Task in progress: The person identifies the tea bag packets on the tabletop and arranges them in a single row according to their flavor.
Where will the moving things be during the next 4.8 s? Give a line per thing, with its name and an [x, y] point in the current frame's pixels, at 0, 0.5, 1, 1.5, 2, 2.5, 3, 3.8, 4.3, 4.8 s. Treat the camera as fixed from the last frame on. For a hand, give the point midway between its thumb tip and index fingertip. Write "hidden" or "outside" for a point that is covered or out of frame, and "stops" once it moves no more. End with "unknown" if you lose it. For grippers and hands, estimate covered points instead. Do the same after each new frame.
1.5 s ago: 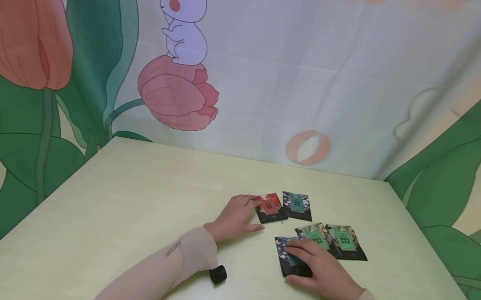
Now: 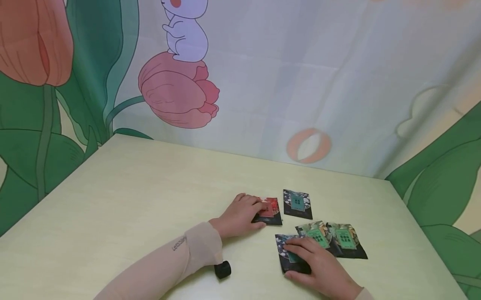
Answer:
red tea bag packet: [267, 211] [260, 213] [256, 217] [250, 221] [242, 224] [232, 228] [221, 231] [218, 235] stops
dark blue floral tea bag packet: [293, 253] [293, 253] [293, 253] [293, 253] [293, 252] [293, 252] [293, 251] [292, 250] [289, 248] [281, 245]
left hand: [264, 210] [258, 213] [254, 216] [249, 220] [240, 224] [230, 228] [220, 232] [217, 236] stops
right hand: [279, 251] [279, 250] [279, 250] [279, 249] [279, 249] [279, 249] [280, 249] [278, 248] [275, 245] [268, 243]

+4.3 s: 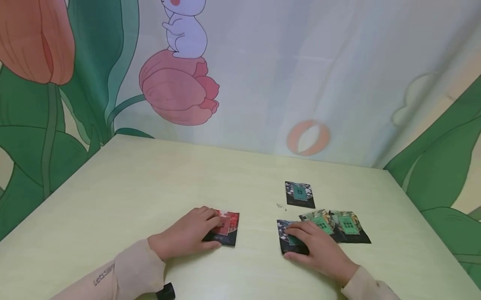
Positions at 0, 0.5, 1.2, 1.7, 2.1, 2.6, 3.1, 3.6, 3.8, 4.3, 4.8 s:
dark blue floral tea bag packet: [294, 238] [286, 235] [276, 233] [270, 232] [265, 231] [259, 230] [253, 231] stops
right hand: [279, 235] [272, 233] [263, 231] [257, 230] [252, 229] [245, 229] [241, 228] [243, 225] [246, 219] [263, 205] [279, 197]

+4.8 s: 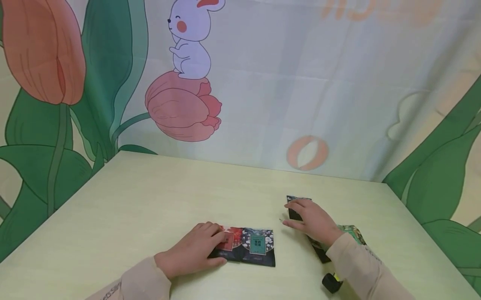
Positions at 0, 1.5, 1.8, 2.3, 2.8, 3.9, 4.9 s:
dark blue floral tea bag packet: [300, 208] [296, 210] [292, 211] [289, 216] [286, 222] [289, 233] [291, 243]
right hand: [281, 210] [286, 208] [283, 210] [281, 215] [279, 219] [282, 231] [282, 240]

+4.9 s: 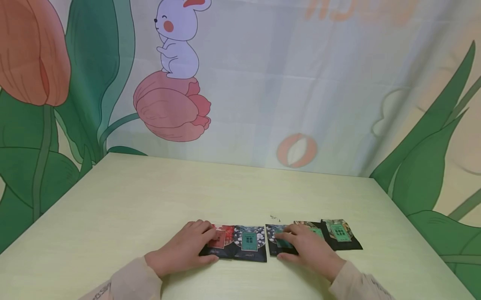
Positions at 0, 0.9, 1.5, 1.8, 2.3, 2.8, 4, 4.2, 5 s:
right hand: [273, 237] [272, 242] [276, 237] [287, 230] [302, 229] stops

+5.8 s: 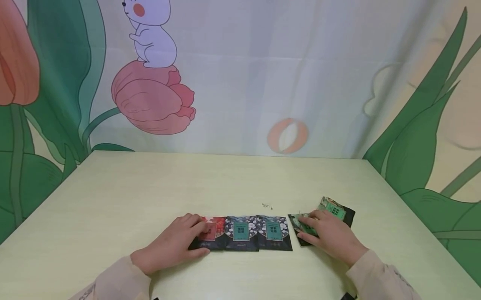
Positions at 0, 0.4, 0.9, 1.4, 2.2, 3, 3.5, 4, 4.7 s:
right hand: [294, 221] [293, 222] [291, 224] [294, 222] [306, 215] [318, 209] stops

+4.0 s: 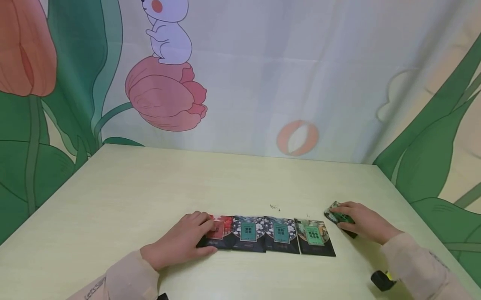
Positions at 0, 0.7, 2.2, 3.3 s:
green tea bag packet: [343, 218] [342, 220] [346, 230] [346, 236]
right hand: [326, 214] [326, 213] [329, 221] [328, 227]

